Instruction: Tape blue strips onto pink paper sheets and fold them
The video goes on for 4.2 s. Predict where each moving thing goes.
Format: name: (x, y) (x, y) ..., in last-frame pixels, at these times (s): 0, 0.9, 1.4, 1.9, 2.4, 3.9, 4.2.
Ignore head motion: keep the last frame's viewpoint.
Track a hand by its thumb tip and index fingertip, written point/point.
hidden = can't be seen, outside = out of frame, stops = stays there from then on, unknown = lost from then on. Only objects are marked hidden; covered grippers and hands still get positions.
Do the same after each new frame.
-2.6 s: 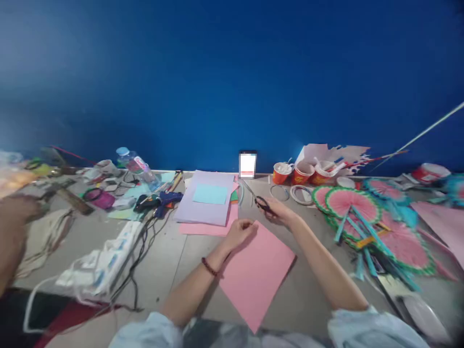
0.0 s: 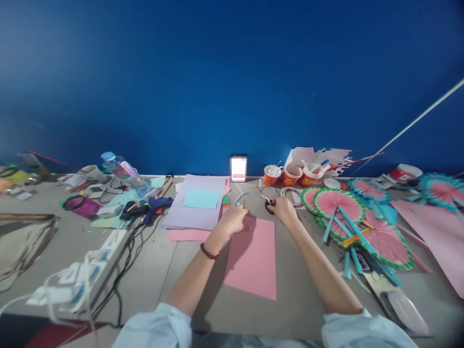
pink paper sheet with blue edge strips: (253, 255) (257, 252) (253, 227) (255, 197) (246, 213) (257, 228) (255, 227)
left hand: (249, 228)/(251, 217) (249, 217)/(247, 219) (241, 196)/(242, 197) (229, 183)/(231, 179) (243, 208)/(239, 187) (239, 246)/(248, 243) (241, 249)/(248, 241)
right hand: (270, 206)/(272, 206) (262, 204)/(261, 207) (269, 205)/(264, 198) (285, 195)/(271, 183) (261, 226)/(254, 219) (280, 249)/(268, 236) (278, 256)/(272, 255)

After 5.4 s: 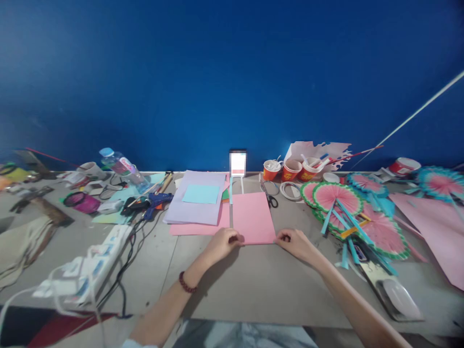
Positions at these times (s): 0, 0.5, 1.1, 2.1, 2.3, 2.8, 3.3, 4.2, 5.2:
pink paper sheet with blue edge strips: (253, 217) (253, 218) (253, 218) (253, 216) (254, 216) (253, 215) (254, 215) (260, 216) (276, 256)
left hand: (245, 243)/(243, 245) (239, 242)/(241, 243) (238, 241)/(241, 242) (270, 240)/(272, 241) (270, 240)/(273, 240) (269, 239)/(273, 241) (273, 242)/(274, 241) (275, 235)/(281, 237) (251, 228)/(252, 227)
right hand: (276, 239)/(277, 245) (277, 240)/(278, 244) (278, 239)/(277, 243) (281, 232)/(275, 235) (290, 242)/(274, 238) (289, 258)/(274, 246) (287, 255)/(273, 246) (289, 238)/(283, 225) (274, 222)/(269, 222)

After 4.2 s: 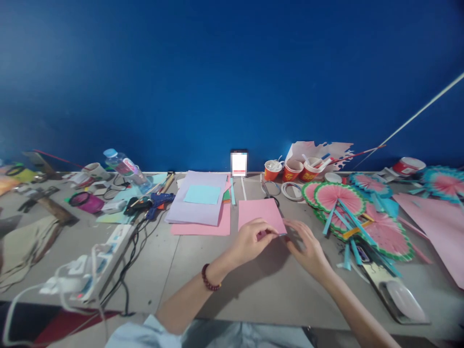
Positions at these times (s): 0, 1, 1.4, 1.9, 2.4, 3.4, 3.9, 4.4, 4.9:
pink paper sheet with blue edge strips: (261, 216) (276, 256) (276, 257) (276, 259) (273, 260) stops
long white tape backing strip: (244, 189) (244, 189) (244, 189) (244, 189) (233, 188) (235, 190) (265, 163) hidden hidden
left hand: (276, 235)/(281, 237) (252, 228)/(253, 227) (250, 231)/(254, 231) (248, 232)/(253, 231) (247, 231)/(252, 231) (245, 232)/(251, 231) (249, 228)/(251, 232) stops
right hand: (290, 238)/(283, 224) (275, 222)/(270, 222) (286, 203)/(281, 198) (290, 199)/(287, 196) (239, 201)/(234, 197) (246, 194)/(245, 196) (275, 157)/(273, 154) (273, 163)/(273, 167) (276, 165)/(266, 161)

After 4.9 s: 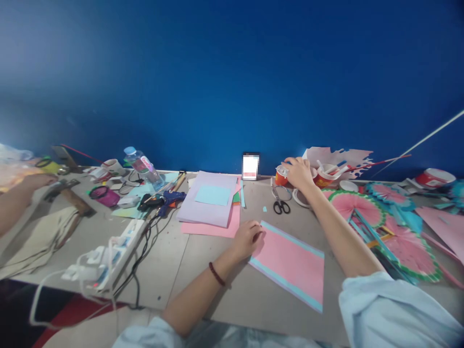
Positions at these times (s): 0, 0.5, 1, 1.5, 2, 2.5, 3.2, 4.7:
thin white tape roll: (281, 193) (281, 193) (281, 194) (267, 206) (262, 220) (258, 219) (260, 222) (263, 208)
left hand: (262, 232)/(264, 237) (260, 235)/(266, 235) (260, 235)/(266, 235) (261, 227)/(263, 219) (266, 232)/(269, 224) (264, 230)/(265, 225) (263, 230)/(266, 232) (263, 217)/(267, 219)
right hand: (291, 170)/(280, 165) (290, 200)/(285, 200) (285, 197)/(280, 196) (277, 215)/(276, 214) (270, 225)/(272, 215) (272, 227)/(269, 226) (269, 229)/(269, 230) (278, 225)/(284, 206)

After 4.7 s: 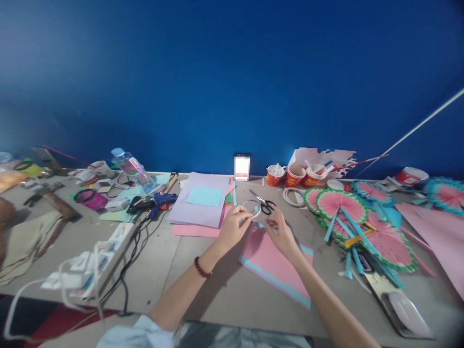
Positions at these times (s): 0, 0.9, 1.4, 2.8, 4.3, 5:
pink paper sheet with blue edge strips: (278, 263) (282, 272) (266, 268) (259, 275) stops
thin white tape roll: (251, 208) (274, 193) stops
small piece of double-sided tape: (266, 221) hidden hidden (254, 224) (253, 228) (253, 228)
left hand: (251, 217)/(255, 218) (266, 196)/(275, 194) (259, 227)/(256, 231) (253, 225)/(253, 230) (255, 229)/(254, 229) (255, 231)/(255, 228)
right hand: (267, 225)/(272, 206) (264, 234)/(264, 215) (262, 224)/(268, 209) (260, 231)/(255, 218) stops

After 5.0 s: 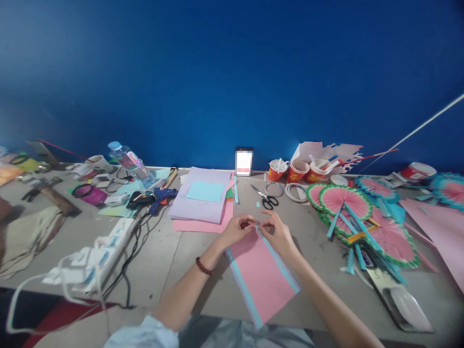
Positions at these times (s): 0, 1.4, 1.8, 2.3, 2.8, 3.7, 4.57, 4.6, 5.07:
small piece of double-sided tape: (257, 224) (258, 223) (257, 224) (258, 224) (258, 224) (258, 226) (251, 216) (251, 215) (256, 221)
left hand: (259, 227)/(259, 225) (257, 224)/(258, 226) (256, 223)/(256, 225) (256, 225)/(257, 226) (257, 223)/(259, 225) (260, 225)/(257, 229) (246, 214)/(251, 215) (246, 214)/(251, 215) (251, 218)/(256, 221)
right hand: (261, 226)/(261, 212) (260, 225)/(259, 219) (261, 224)/(259, 226) (262, 224)/(260, 227) (262, 225)/(261, 227) (261, 225)/(261, 229) (271, 216)/(271, 219) (273, 215)/(273, 217) (277, 165)/(278, 166)

